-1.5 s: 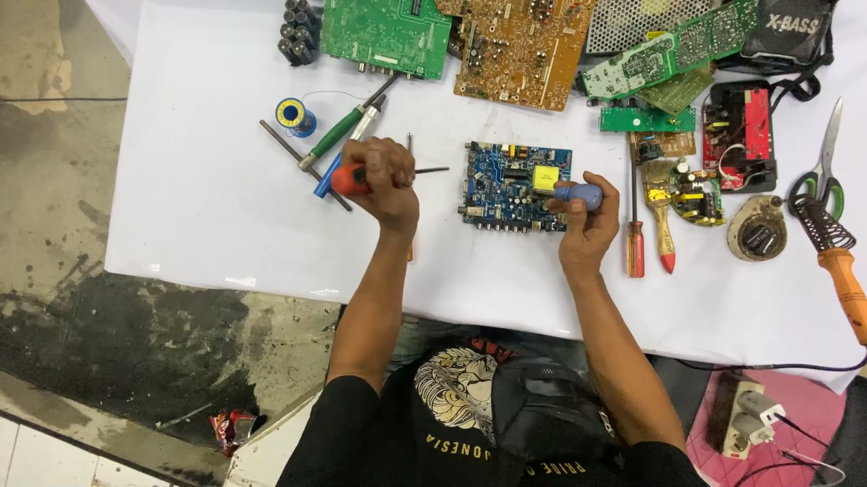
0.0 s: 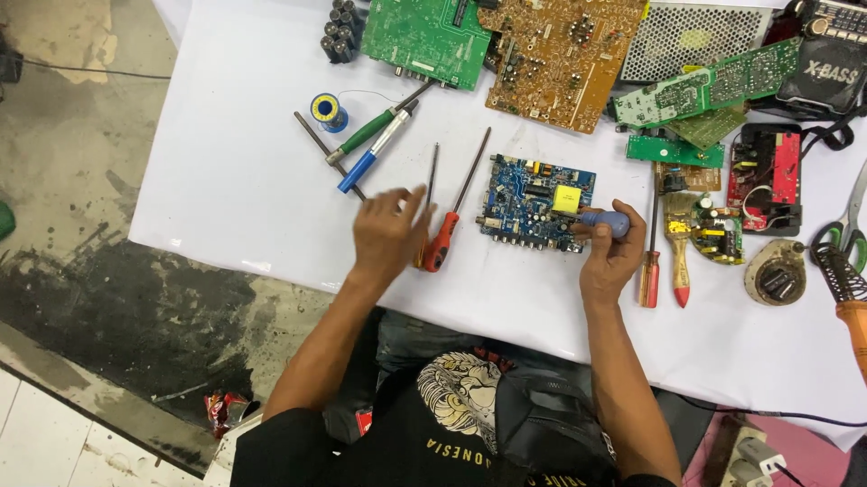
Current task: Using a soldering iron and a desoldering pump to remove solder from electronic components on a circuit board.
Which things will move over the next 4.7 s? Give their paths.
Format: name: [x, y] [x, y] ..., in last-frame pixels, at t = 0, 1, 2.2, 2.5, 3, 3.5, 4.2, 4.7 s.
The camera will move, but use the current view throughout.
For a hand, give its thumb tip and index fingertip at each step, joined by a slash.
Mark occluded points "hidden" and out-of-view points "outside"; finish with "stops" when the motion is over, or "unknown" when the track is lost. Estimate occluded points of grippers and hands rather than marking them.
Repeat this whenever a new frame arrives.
red-handled screwdriver with black grip marks: [454, 210] hidden hidden hidden [452, 217] [397, 157] [453, 176] [453, 176]
blue and silver desoldering pump: [374, 152] [496, 172] [508, 199] [472, 184] [381, 195] [353, 213] [485, 204] [488, 206]
tool with a rounded blue-grey handle: [606, 222] [611, 224] [595, 218] [587, 222] hidden hidden [605, 204] [581, 218]
yellow-handled screwdriver: [428, 207] [428, 207] [428, 207] [428, 207] [433, 209] [383, 159] stops
left hand: [430, 205]/[425, 187] [495, 169]/[497, 162] [531, 206]/[524, 193] [493, 189]/[487, 172] [405, 192]/[396, 179] [380, 209]/[371, 196] [507, 207]/[499, 189] [511, 208]/[504, 194]
right hand: [604, 226]/[616, 206] [606, 231]/[618, 207] [580, 215]/[605, 202] [580, 221]/[585, 205] [462, 225]/[461, 225] [401, 173]/[392, 162] [590, 204]/[615, 184] [566, 223]/[589, 199]

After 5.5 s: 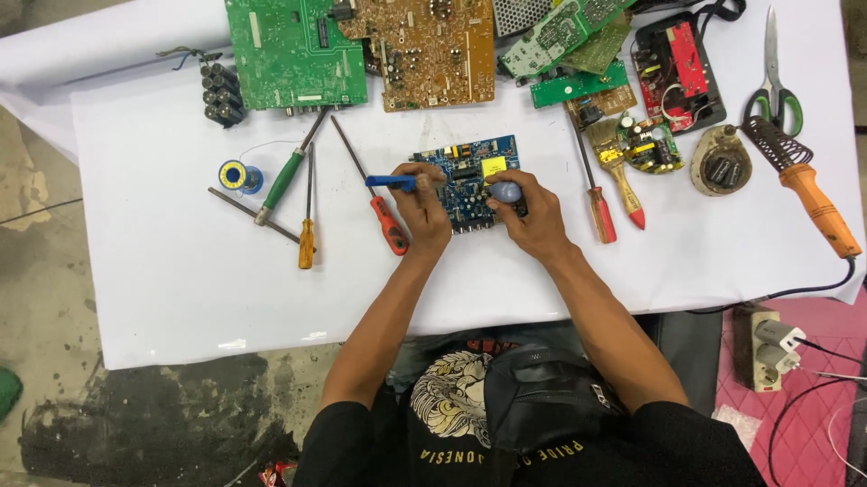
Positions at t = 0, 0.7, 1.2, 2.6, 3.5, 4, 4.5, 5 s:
blue and silver desoldering pump: [400, 181] [404, 179] [413, 179] [434, 164] [445, 212] [396, 206] [413, 202] [425, 219]
left hand: [421, 176]/[419, 166] [393, 181]/[422, 174] [405, 181]/[434, 186] [438, 173]/[446, 151] [460, 202]/[455, 191] [413, 195]/[410, 187] [428, 195]/[422, 186] [439, 210]/[433, 201]

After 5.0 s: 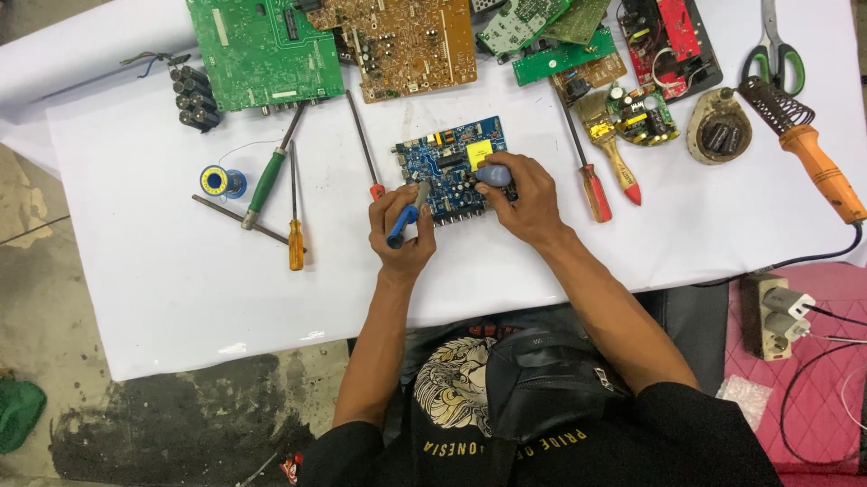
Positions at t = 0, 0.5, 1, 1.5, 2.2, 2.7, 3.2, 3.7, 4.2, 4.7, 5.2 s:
red-handled screwdriver with black grip marks: [374, 180] [374, 180] [374, 180] [374, 180] [361, 160] [330, 166] stops
blue and silver desoldering pump: [409, 212] [404, 209] [418, 206] [412, 206] [355, 194] [335, 194] [397, 199] [401, 198] [395, 199] stops
tool with a rounded blue-grey handle: [492, 174] [492, 175] [493, 176] [492, 173] [493, 173] [493, 173] [493, 178] [490, 167] [469, 164] [463, 174] [461, 176]
left hand: [423, 202]/[416, 194] [423, 197]/[411, 188] [433, 196]/[424, 186] [433, 191]/[426, 181] [380, 175]/[368, 164] [361, 171]/[352, 162] [425, 184]/[417, 173] stops
right hand: [480, 183]/[489, 160] [479, 184]/[491, 160] [480, 185]/[490, 162] [481, 183]/[489, 161] [481, 183]/[491, 163] [481, 183]/[491, 163] [478, 187]/[488, 165] [474, 176]/[482, 152] [453, 174]/[461, 146] [449, 184]/[457, 160] [453, 187]/[454, 164]

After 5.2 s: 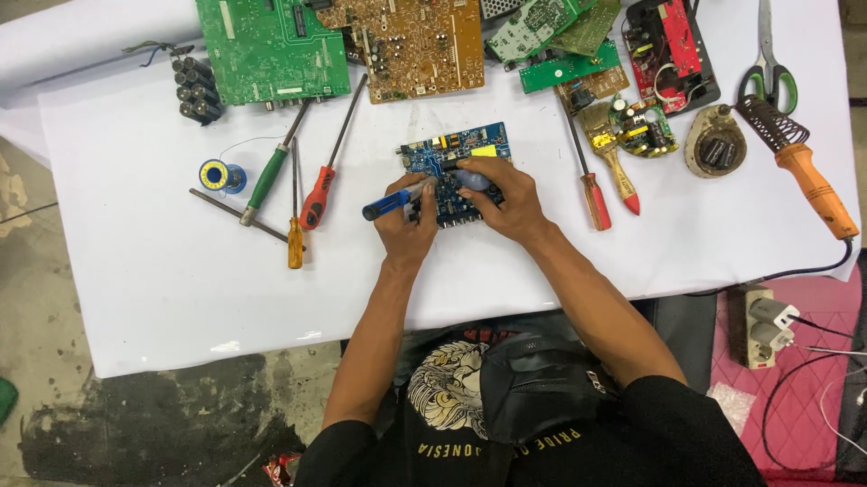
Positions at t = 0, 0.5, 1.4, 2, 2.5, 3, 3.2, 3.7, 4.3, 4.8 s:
tool with a rounded blue-grey handle: [470, 179] [473, 176] [477, 172] [486, 168] [486, 172] [481, 175] [482, 171] [479, 178] stops
right hand: [461, 188]/[464, 166] [465, 186]/[467, 162] [467, 179]/[472, 154] [476, 176]/[485, 151] [475, 180]/[482, 155] [469, 184]/[478, 161] [469, 180]/[479, 158] [463, 188]/[474, 167] stops

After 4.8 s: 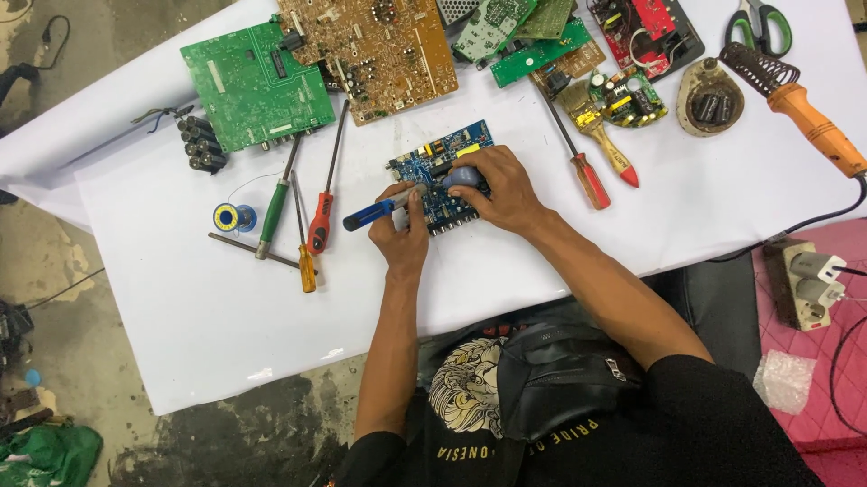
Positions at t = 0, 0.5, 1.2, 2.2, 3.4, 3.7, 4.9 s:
tool with a rounded blue-grey handle: [461, 177] [485, 147] [470, 161] [457, 164] stops
left hand: [413, 190]/[405, 184] [411, 190]/[401, 182] [412, 181]/[402, 171] stops
right hand: [450, 188]/[455, 165] [474, 154]/[486, 134] [459, 169]/[465, 147] [448, 173]/[452, 151] stops

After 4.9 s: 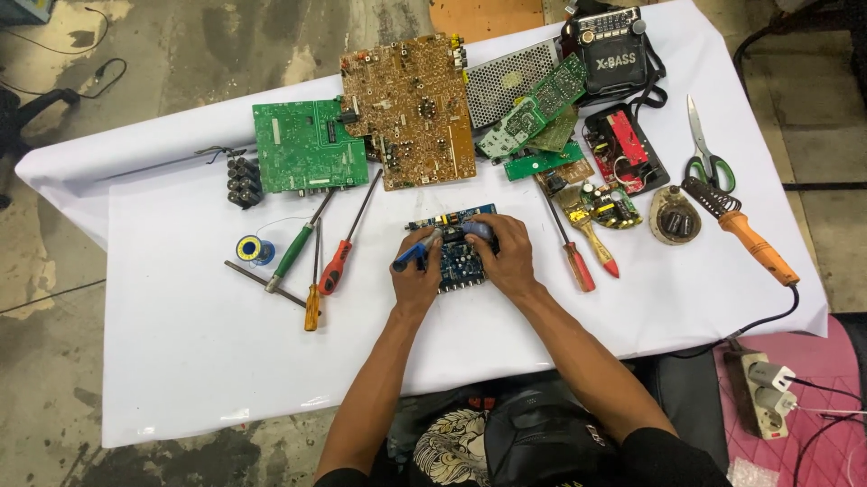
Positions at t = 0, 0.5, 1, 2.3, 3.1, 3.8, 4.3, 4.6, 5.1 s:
right hand: [469, 236]/[475, 219] [464, 243]/[470, 224] [475, 233]/[482, 213] [476, 233]/[482, 204] [471, 236]/[481, 205] [469, 237]/[474, 216] [462, 238]/[461, 211] stops

